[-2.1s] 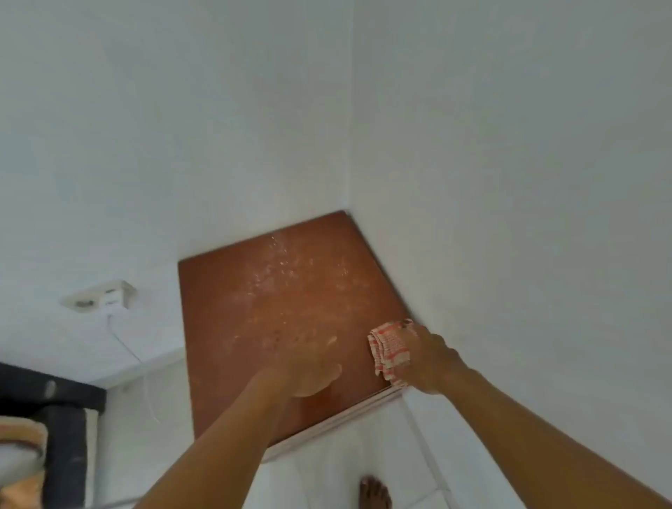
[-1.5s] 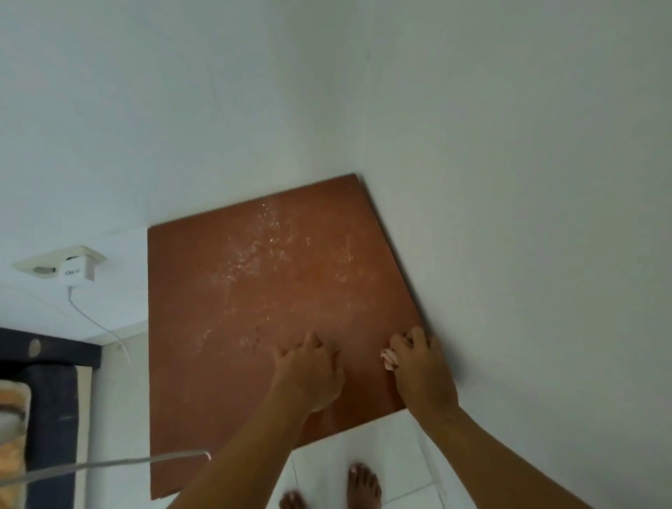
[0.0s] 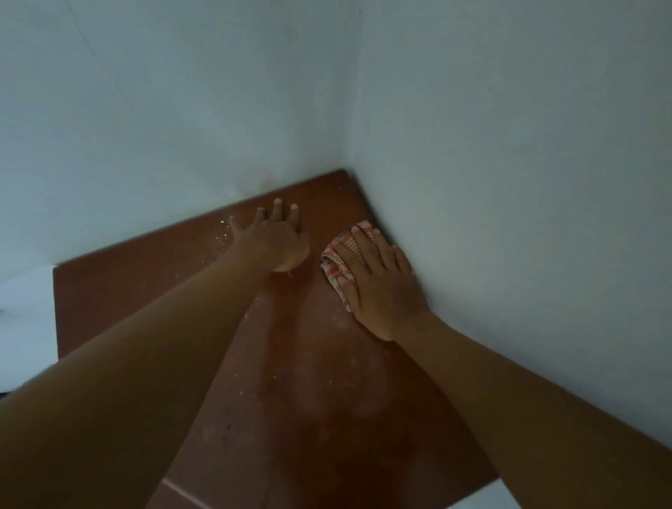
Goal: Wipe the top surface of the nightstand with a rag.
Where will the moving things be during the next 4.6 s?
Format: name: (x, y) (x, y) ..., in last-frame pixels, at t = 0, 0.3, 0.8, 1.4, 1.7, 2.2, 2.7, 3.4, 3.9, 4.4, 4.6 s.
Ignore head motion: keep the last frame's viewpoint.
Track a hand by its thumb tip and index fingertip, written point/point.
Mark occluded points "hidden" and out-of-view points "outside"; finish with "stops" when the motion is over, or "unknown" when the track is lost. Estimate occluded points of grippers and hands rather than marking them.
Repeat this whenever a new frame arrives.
red and white checkered rag: (346, 260) (391, 348) outside (369, 299) (279, 194) (286, 221) (324, 317) outside (305, 367) (217, 207) (227, 222)
left hand: (303, 229)/(293, 203) (335, 310)/(326, 271) (345, 424)/(329, 369) (290, 317)/(275, 272) (259, 255)/(252, 221) (248, 251)/(243, 221) (260, 310)/(247, 274) (297, 500)/(278, 430) (208, 388)/(200, 335) (190, 272)/(185, 240) (188, 273)/(184, 240)
right hand: (349, 283)/(347, 247) (391, 372)/(387, 326) outside (384, 323)/(366, 283) (284, 214)/(275, 189) (271, 238)/(269, 206) (311, 340)/(308, 299) outside (333, 401)/(299, 359) (230, 227)/(212, 200) (217, 239)/(215, 211)

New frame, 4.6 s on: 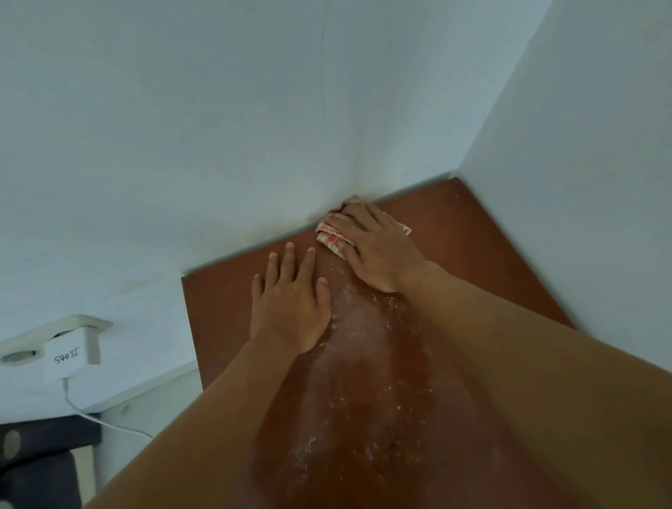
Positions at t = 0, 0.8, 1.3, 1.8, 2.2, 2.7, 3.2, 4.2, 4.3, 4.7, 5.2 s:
red and white checkered rag: (349, 226) (408, 329) outside outside (380, 318) (300, 252) (314, 287) outside outside (378, 422) (241, 264)
left hand: (322, 278)/(308, 245) (349, 331)/(332, 294) (410, 485)/(377, 416) outside/(360, 442) (316, 379)/(294, 329) (268, 309)/(259, 280) (272, 310)/(260, 283) outside outside (274, 490)/(246, 426) (226, 325)/(212, 291)
right hand: (343, 243)/(333, 216) (404, 359)/(392, 314) outside outside (397, 343)/(370, 299) (294, 265)/(286, 235) (309, 312)/(305, 272) outside outside (408, 455)/(372, 405) (244, 283)/(240, 251)

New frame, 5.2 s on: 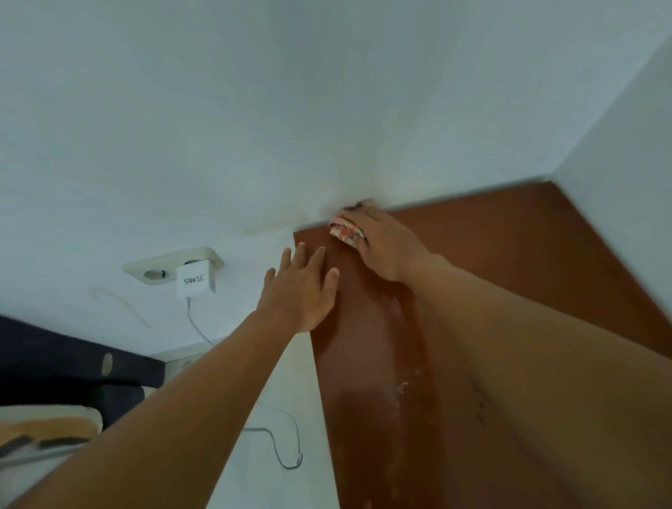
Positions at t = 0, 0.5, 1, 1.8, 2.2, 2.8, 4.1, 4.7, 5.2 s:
red and white checkered rag: (350, 225) (365, 273) (432, 469) outside (308, 238) (322, 239) (371, 451) outside (336, 280)
left hand: (334, 270)/(320, 244) (332, 275)/(320, 252) (363, 421)/(340, 375) (344, 415)/(321, 367) (269, 296)/(263, 276) (354, 241)/(322, 223) (409, 475)/(370, 423) outside (355, 293)/(331, 268)
right hand: (353, 239)/(348, 215) (358, 294)/(357, 258) outside/(418, 453) outside/(469, 476) (319, 259)/(307, 226) (391, 260)/(381, 237) (462, 401)/(436, 360) (461, 406)/(435, 360) (425, 306)/(407, 281)

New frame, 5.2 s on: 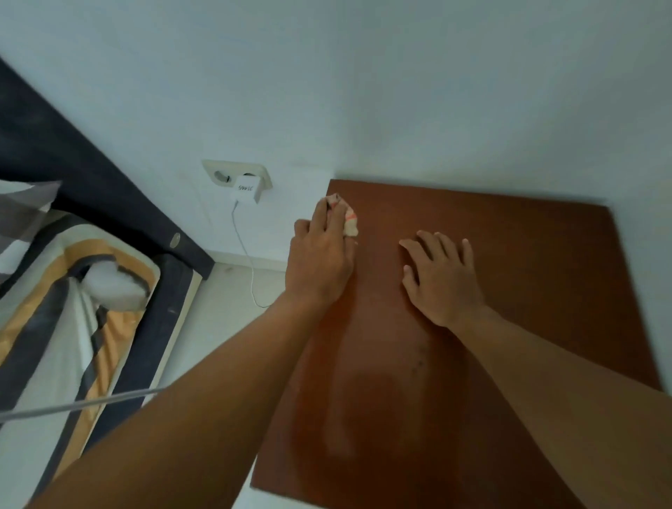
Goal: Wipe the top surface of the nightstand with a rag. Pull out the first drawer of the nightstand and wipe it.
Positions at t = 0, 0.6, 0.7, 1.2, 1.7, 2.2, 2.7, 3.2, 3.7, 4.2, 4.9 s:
red and white checkered rag: (340, 215) (346, 243) (338, 276) (298, 421) outside outside outside outside outside outside outside
left hand: (349, 229)/(342, 207) (361, 266)/(349, 239) (354, 299)/(341, 264) (309, 468)/(306, 410) outside outside outside outside/(295, 496) outside/(299, 485) outside/(306, 478) outside/(282, 475)
right hand: (410, 269)/(407, 245) (419, 271)/(410, 243) (418, 270)/(409, 244) (417, 309)/(414, 279) outside/(359, 495) outside outside outside outside outside outside

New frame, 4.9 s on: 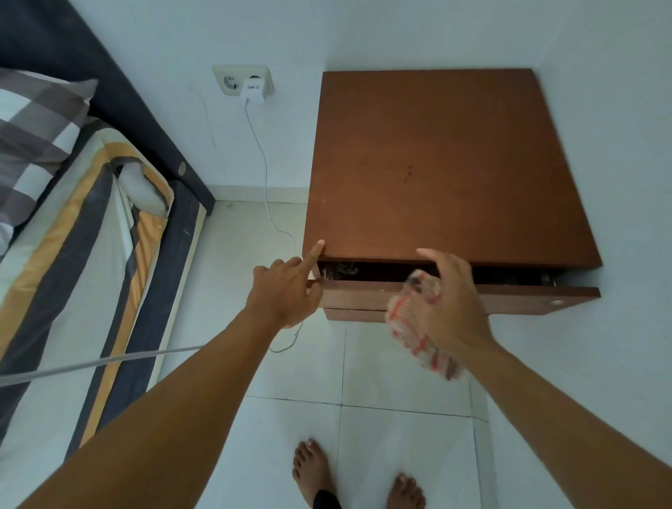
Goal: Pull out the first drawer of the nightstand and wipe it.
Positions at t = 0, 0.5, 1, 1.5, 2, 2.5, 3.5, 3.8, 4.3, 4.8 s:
red and white checkered rag: (418, 323) (328, 290) (340, 287) (388, 278) (499, 286) (546, 286) (384, 287) (538, 291) (368, 298) (515, 290)
left hand: (320, 278)/(320, 237) (301, 296)/(309, 278) (336, 296)/(314, 272) (377, 301)/(359, 271) (399, 298)/(358, 272) (400, 301)/(358, 270) (319, 306)/(308, 272) (329, 316)/(314, 274) (334, 327)/(317, 277) (341, 324)/(320, 278)
right hand: (413, 292)/(420, 253) (333, 299)/(347, 274) (360, 304)/(354, 269) (389, 287)/(404, 279) (519, 314)/(522, 274) (576, 316)/(574, 284) (402, 303)/(396, 278) (536, 314)/(537, 288) (352, 310)/(352, 287) (513, 305)/(534, 283)

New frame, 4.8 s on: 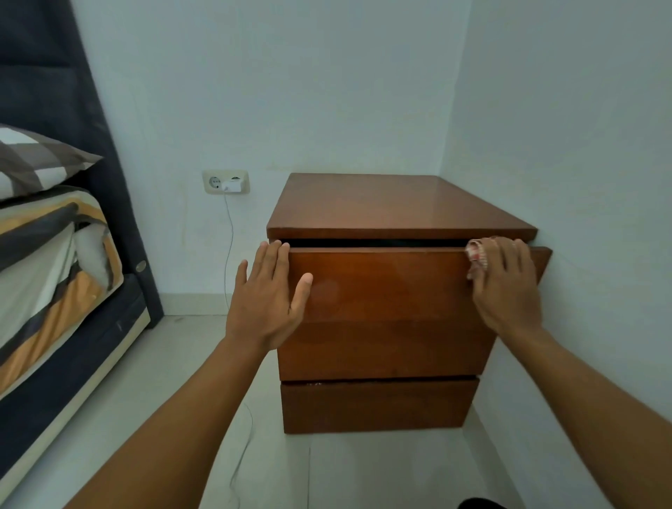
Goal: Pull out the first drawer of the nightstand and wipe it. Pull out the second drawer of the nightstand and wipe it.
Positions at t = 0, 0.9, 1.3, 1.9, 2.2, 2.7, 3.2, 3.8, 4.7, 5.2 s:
red and white checkered rag: (479, 255) (390, 297) (503, 303) (343, 299) (447, 314) (507, 288) (525, 275) (430, 336) (414, 364) (422, 355)
wooden drawer with keyhole lock: (407, 285) (407, 285) (407, 285) (407, 285) (407, 285) (407, 285) (407, 285) (400, 279) (395, 271) (395, 271)
left hand: (306, 273)/(283, 242) (311, 280)/(284, 244) (314, 281)/(285, 246) (318, 282)/(285, 245) (320, 284)/(286, 246) (321, 283)/(285, 244) (321, 282)/(283, 241) (322, 313)/(295, 277) (312, 328)/(291, 304) (317, 325)/(293, 304)
right hand: (483, 266)/(491, 247) (370, 320)/(378, 286) (487, 318)/(502, 291) (345, 315)/(346, 299) (446, 325)/(450, 314) (499, 298)/(508, 280) (516, 298)/(522, 268) (418, 315)/(436, 278) (395, 332)/(410, 306) (398, 326)/(410, 304)

